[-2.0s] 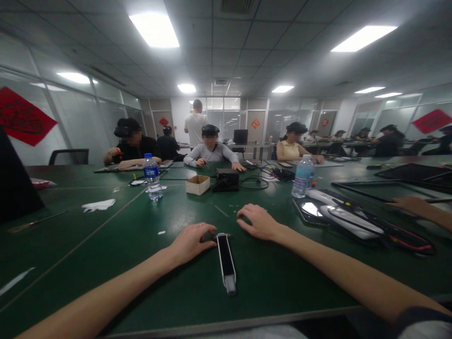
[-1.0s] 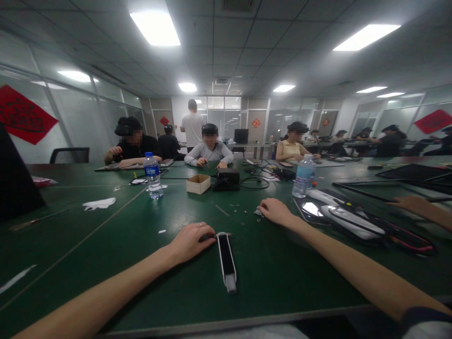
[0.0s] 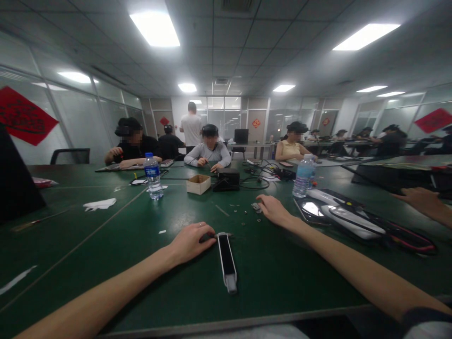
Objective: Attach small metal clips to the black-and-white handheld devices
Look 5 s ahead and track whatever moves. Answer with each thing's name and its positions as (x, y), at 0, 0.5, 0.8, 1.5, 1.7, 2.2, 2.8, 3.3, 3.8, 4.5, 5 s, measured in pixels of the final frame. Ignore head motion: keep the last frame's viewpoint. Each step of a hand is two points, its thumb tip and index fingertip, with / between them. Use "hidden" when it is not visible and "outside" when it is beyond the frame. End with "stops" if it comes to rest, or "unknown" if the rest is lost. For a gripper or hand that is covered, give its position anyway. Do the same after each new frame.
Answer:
small metal clip: (256, 205) (232, 232) (226, 244) (209, 238) stops
left hand: (214, 241)/(215, 237) (226, 255)/(228, 238) (227, 258)/(226, 242) (212, 247)/(210, 238) (212, 248)/(211, 239) (211, 247)/(211, 239) (211, 245)/(215, 235) (211, 241)/(215, 234) (214, 241)/(214, 234) (216, 241)/(217, 235) (214, 242)/(215, 240)
right hand: (259, 203)/(257, 201) (238, 230)/(233, 230) (233, 240)/(230, 239) (239, 235)/(236, 235) (238, 237)/(235, 236) (237, 237)/(235, 237) (238, 236)/(234, 237) (237, 236)/(234, 237) (237, 237)/(235, 238) (237, 237)/(234, 237) (252, 209)/(253, 206)

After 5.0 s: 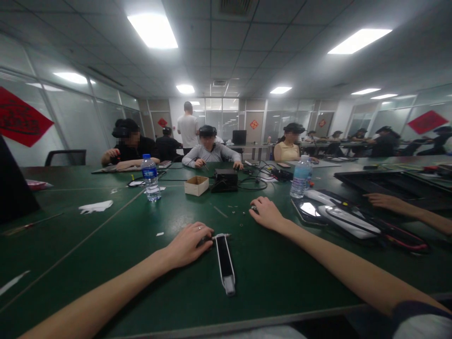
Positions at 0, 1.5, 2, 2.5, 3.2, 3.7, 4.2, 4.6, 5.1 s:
small metal clip: (254, 208) (239, 233) (236, 237) (236, 240) (237, 236) stops
right hand: (250, 210)/(251, 207) (234, 241)/(230, 234) (233, 248)/(230, 237) (233, 237)/(230, 235) (236, 234)/(233, 234) (246, 221)/(245, 219) (252, 211)/(246, 213) (247, 218)/(243, 212) (248, 217)/(244, 217)

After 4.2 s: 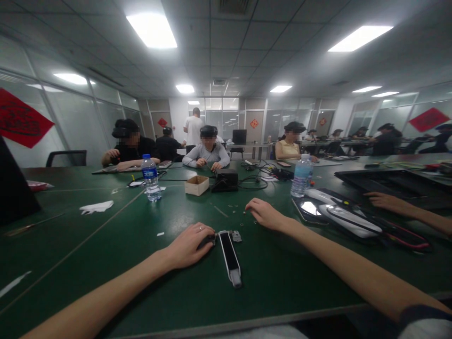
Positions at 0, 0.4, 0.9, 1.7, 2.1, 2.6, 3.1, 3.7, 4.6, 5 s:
left hand: (211, 245)/(217, 238) (212, 244)/(217, 238) (212, 245)/(217, 238) (212, 244)/(218, 238) (212, 244)/(218, 237) (212, 245)/(218, 238) (212, 245)/(217, 238) (210, 246)/(216, 239) (222, 246)/(221, 246) (215, 240)/(218, 243)
right hand: (252, 211)/(246, 212) (247, 217)/(243, 211) (248, 216)/(244, 216) (238, 226)/(236, 229) (235, 229)/(236, 232) (236, 230)/(236, 233) (240, 226)/(238, 226) (259, 223)/(254, 223) (227, 246)/(226, 244) (232, 237)/(230, 235)

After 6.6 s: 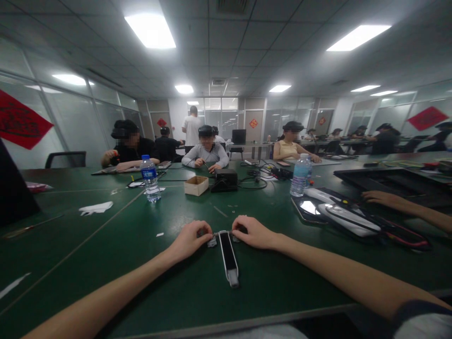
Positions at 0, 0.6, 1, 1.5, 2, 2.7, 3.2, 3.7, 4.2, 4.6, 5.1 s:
right hand: (233, 233)/(234, 234) (233, 234)/(232, 234) (233, 235)/(233, 235) (233, 235)/(233, 235) (240, 222)/(240, 221) (244, 222)/(240, 223) (236, 231)/(234, 231) (235, 236)/(233, 233) stops

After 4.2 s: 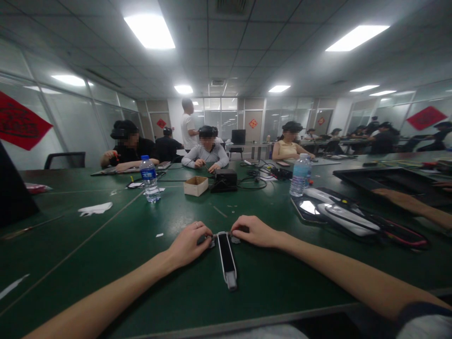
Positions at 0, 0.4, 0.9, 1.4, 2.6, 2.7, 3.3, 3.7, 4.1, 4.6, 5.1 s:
right hand: (234, 234)/(232, 234) (233, 232)/(233, 232) (234, 235)/(233, 234) (234, 234)/(233, 234) (234, 234)/(232, 234) (234, 235)/(232, 233) (235, 222)/(232, 212) (239, 224)/(237, 224) (238, 224)/(235, 225) (227, 235)/(225, 234) (224, 238)/(222, 236)

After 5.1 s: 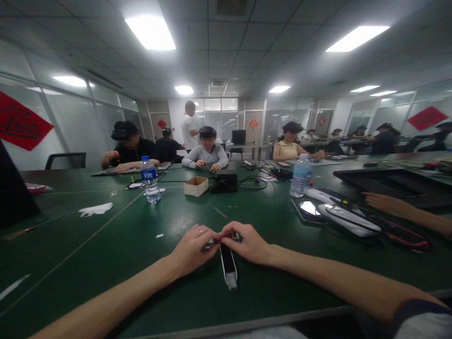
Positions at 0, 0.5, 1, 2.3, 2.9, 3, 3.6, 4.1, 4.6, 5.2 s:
black-and-white handheld device: (228, 264) (228, 264) (228, 264) (228, 264) (228, 264) (228, 264) (228, 264) (228, 264) (228, 264) (242, 237)
small metal clip: (210, 244) (211, 243) (212, 244) (212, 244) (212, 244) (212, 244) (212, 244) (212, 245) (212, 244) (221, 226)
left hand: (216, 243)/(219, 242) (208, 240)/(208, 240) stops
right hand: (224, 239)/(221, 237) (232, 235)/(232, 235) (232, 236)/(231, 236) (232, 236)/(231, 236) (232, 237)/(231, 236) (232, 237)/(231, 236) (232, 237)/(231, 236) (232, 237)/(231, 236) (232, 236)/(229, 232) (235, 236)/(234, 235)

